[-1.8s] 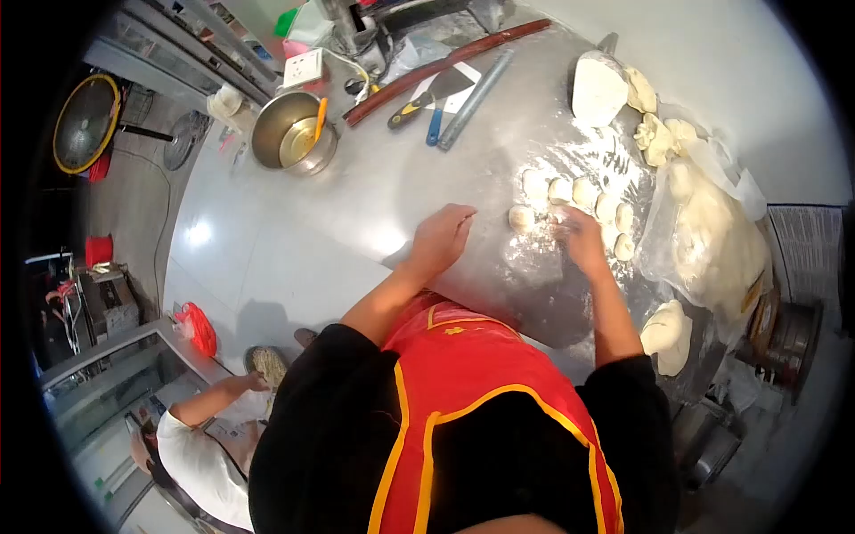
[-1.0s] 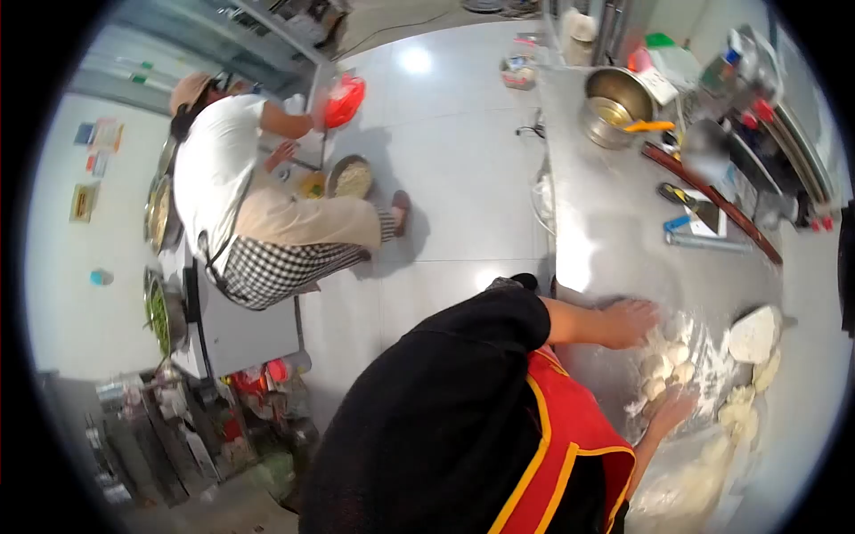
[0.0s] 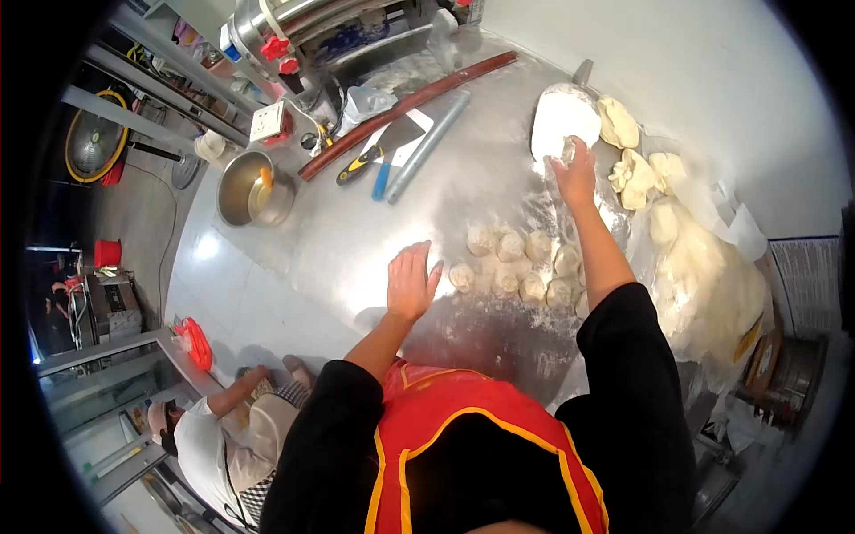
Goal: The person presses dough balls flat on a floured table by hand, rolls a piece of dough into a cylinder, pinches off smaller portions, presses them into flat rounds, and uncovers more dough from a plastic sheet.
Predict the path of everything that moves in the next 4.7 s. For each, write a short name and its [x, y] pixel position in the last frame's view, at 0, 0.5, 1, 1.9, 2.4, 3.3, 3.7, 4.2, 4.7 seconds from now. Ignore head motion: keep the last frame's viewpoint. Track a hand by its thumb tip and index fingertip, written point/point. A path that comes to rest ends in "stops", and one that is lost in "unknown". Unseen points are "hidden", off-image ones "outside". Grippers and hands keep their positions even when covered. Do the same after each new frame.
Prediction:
small dough ball: [560, 294] [560, 294] [560, 294] [587, 304] stops
left hand: [438, 270]/[428, 243] [439, 267]/[427, 243] [437, 270]/[426, 246] [489, 262]/[485, 229] [503, 225]/[505, 197] [540, 233]/[537, 199] [515, 228]/[521, 200] [494, 267]/[492, 234] [516, 270]/[520, 236]
right hand: [554, 160]/[574, 138] [545, 201]/[540, 191] [561, 268]/[558, 255] [611, 291]/[615, 271] [581, 246]/[593, 219] [559, 227]/[577, 202] [521, 219]/[533, 191] [535, 264]/[554, 236] [526, 248]/[548, 224]

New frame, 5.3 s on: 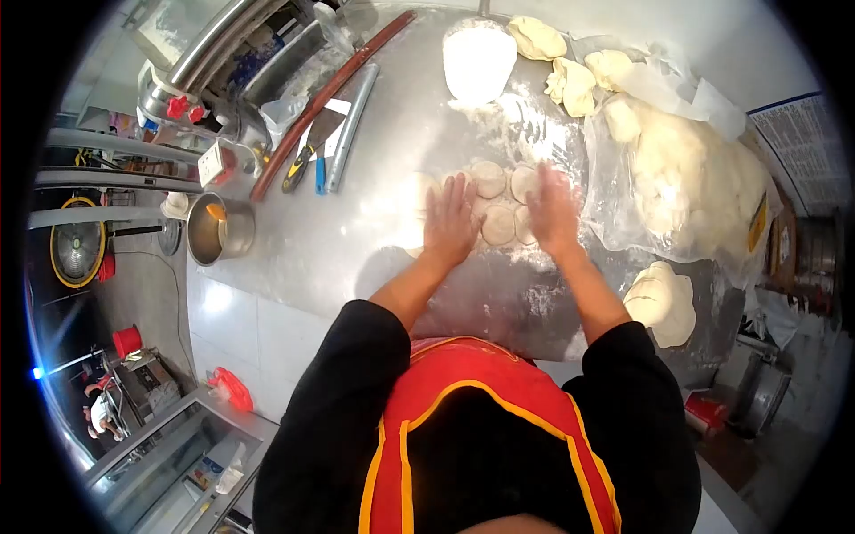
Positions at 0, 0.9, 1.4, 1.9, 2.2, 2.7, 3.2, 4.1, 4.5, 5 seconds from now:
large dough piece: [572, 85] [572, 85] [572, 85] [572, 85] [572, 85] [572, 85] [572, 85] [572, 85] [573, 75] [477, 213]
small dough ball: [418, 191] [418, 191] [418, 191] [418, 191] [418, 191] [418, 191] [423, 230] hidden hidden hidden
small dough ball: [458, 188] [458, 188] [464, 190] [493, 195] [425, 139] hidden hidden hidden hidden hidden
small dough ball: [525, 184] [525, 184] [525, 184] [525, 184] [497, 173] hidden hidden hidden hidden hidden
small dough ball: hidden [467, 237] [473, 207] hidden hidden hidden hidden hidden hidden hidden
small dough ball: [560, 224] [556, 221] [538, 244] [550, 204] [497, 152] hidden hidden hidden hidden hidden
left hand: [482, 216]/[472, 183] [473, 239]/[463, 228] [475, 218]/[465, 188] [501, 211]/[482, 176] [437, 138]/[408, 129] [416, 172]/[404, 161] [426, 243]/[424, 229] [375, 163]/[354, 144] [386, 198]/[371, 174] [408, 191]/[432, 193]
right hand: [527, 196]/[542, 164] [552, 232]/[559, 215] [534, 237]/[546, 212] [549, 210]/[558, 183] [491, 162]/[496, 136] [514, 173]/[520, 150] [505, 236]/[507, 208] [541, 106]/[572, 87] [569, 83]/[591, 68] [499, 222]/[499, 189]

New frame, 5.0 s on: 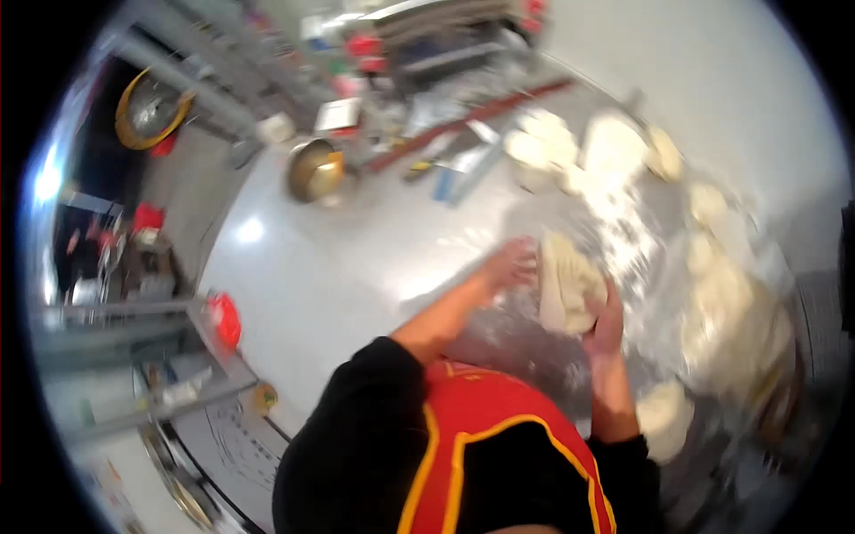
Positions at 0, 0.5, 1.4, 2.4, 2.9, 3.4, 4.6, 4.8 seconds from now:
large dough piece: [568, 283] [533, 290] [479, 300] [471, 287] [447, 301] [453, 267] [448, 283] [437, 301]
left hand: [525, 239]/[538, 249] [483, 291]/[476, 270] [471, 244]/[461, 235] [462, 247]/[455, 244] [467, 307]/[461, 295] [458, 242]/[452, 237] [464, 279]/[459, 273] [465, 304]/[459, 298]
right hand: [590, 299]/[597, 272] [487, 285]/[483, 267] [458, 242]/[467, 226] [458, 242]/[466, 231] [462, 302]/[471, 293] [469, 242]/[481, 243] [477, 270]/[486, 269] [457, 297]/[469, 293]

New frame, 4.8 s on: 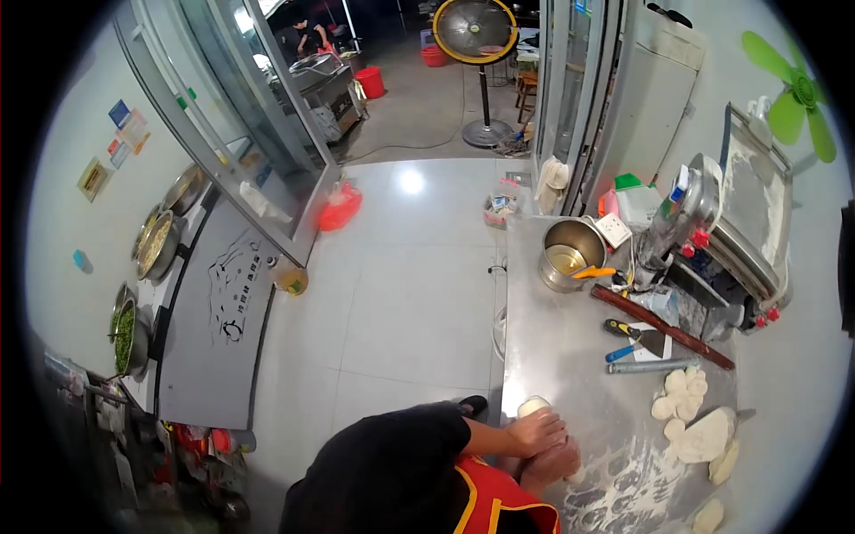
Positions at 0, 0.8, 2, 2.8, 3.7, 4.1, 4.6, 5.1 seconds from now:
large dough piece: [538, 417] [551, 440] [571, 435] [567, 470] [547, 512] [543, 507] [548, 505] [572, 502]
left hand: [559, 440]/[561, 433] [550, 437]/[551, 429] [569, 424]/[580, 411] [549, 462]/[580, 455] [530, 501]/[564, 505] [528, 501]/[562, 502] [581, 493]/[597, 479] [584, 495]/[599, 485]
right hand: [560, 431]/[566, 436] [560, 439]/[563, 439] [571, 428]/[580, 426] [565, 488]/[587, 476] [607, 528]/outside [566, 484]/[577, 470] outside [590, 500]/[610, 498]

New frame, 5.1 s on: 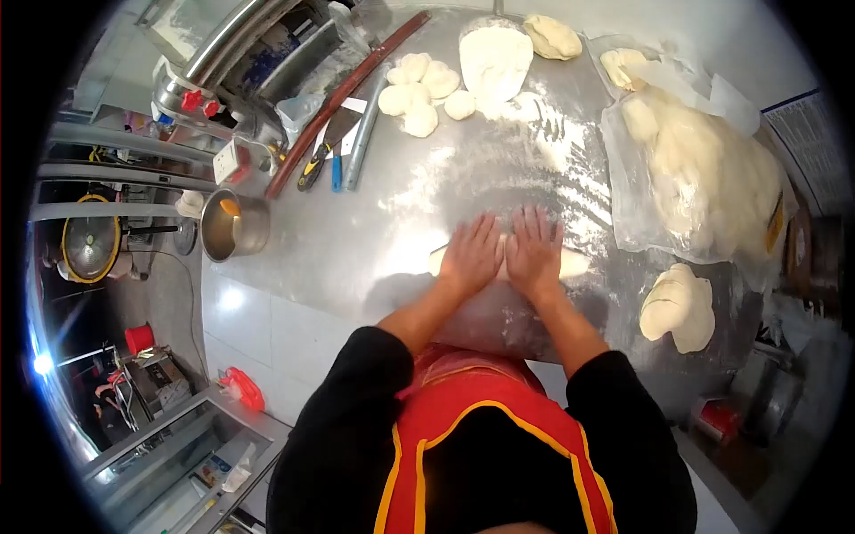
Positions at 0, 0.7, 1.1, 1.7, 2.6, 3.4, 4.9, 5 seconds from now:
large dough piece: [508, 260] [503, 235] [496, 230] [503, 240] [493, 241] [484, 245] [508, 246] [507, 249]
left hand: [501, 245]/[496, 220] [492, 230]/[491, 206] [498, 227]/[495, 226] [493, 212]/[480, 189] [479, 203]/[462, 182] [461, 201]/[440, 181] [498, 209]/[493, 178] [494, 228]/[495, 198]
right hand: [512, 238]/[520, 209] [495, 224]/[504, 195] [498, 229]/[501, 209] [498, 217]/[511, 193] [490, 201]/[504, 173] [472, 206]/[491, 179] [515, 210]/[534, 183] [518, 217]/[538, 191]

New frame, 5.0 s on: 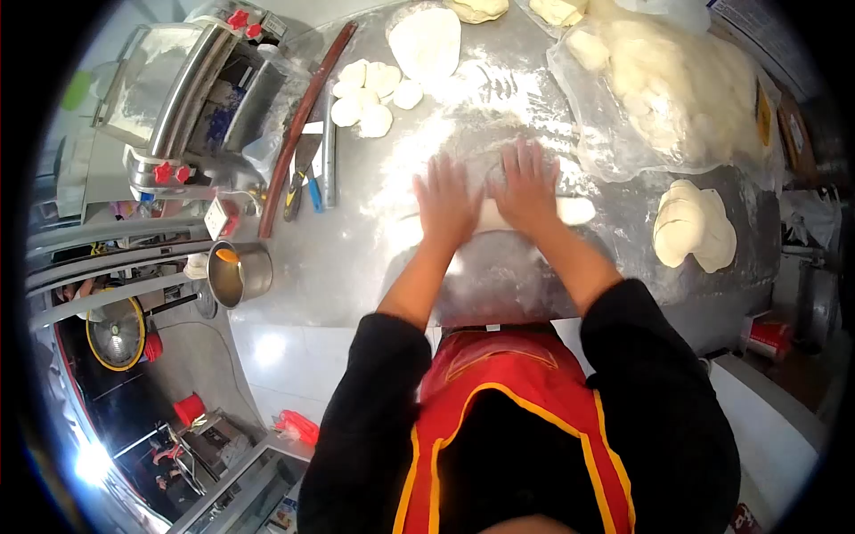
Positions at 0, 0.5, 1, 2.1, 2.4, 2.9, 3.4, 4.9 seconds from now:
large dough piece: [493, 215] [499, 213] [504, 252] [496, 232] [487, 209] [493, 244] [494, 238] [494, 250]
left hand: [473, 198]/[466, 168] [470, 190]/[453, 162] [460, 267]/[451, 234] [474, 253]/[466, 220] [457, 201]/[442, 174] [453, 278]/[447, 247] [443, 262]/[442, 234] [457, 240]/[457, 217]
right hand: [493, 180]/[505, 148] [511, 177]/[519, 147] [550, 260]/[553, 223] [501, 262]/[502, 219] [502, 200]/[508, 165] [530, 255]/[530, 217] [550, 264]/[558, 229] [529, 226]/[526, 206]

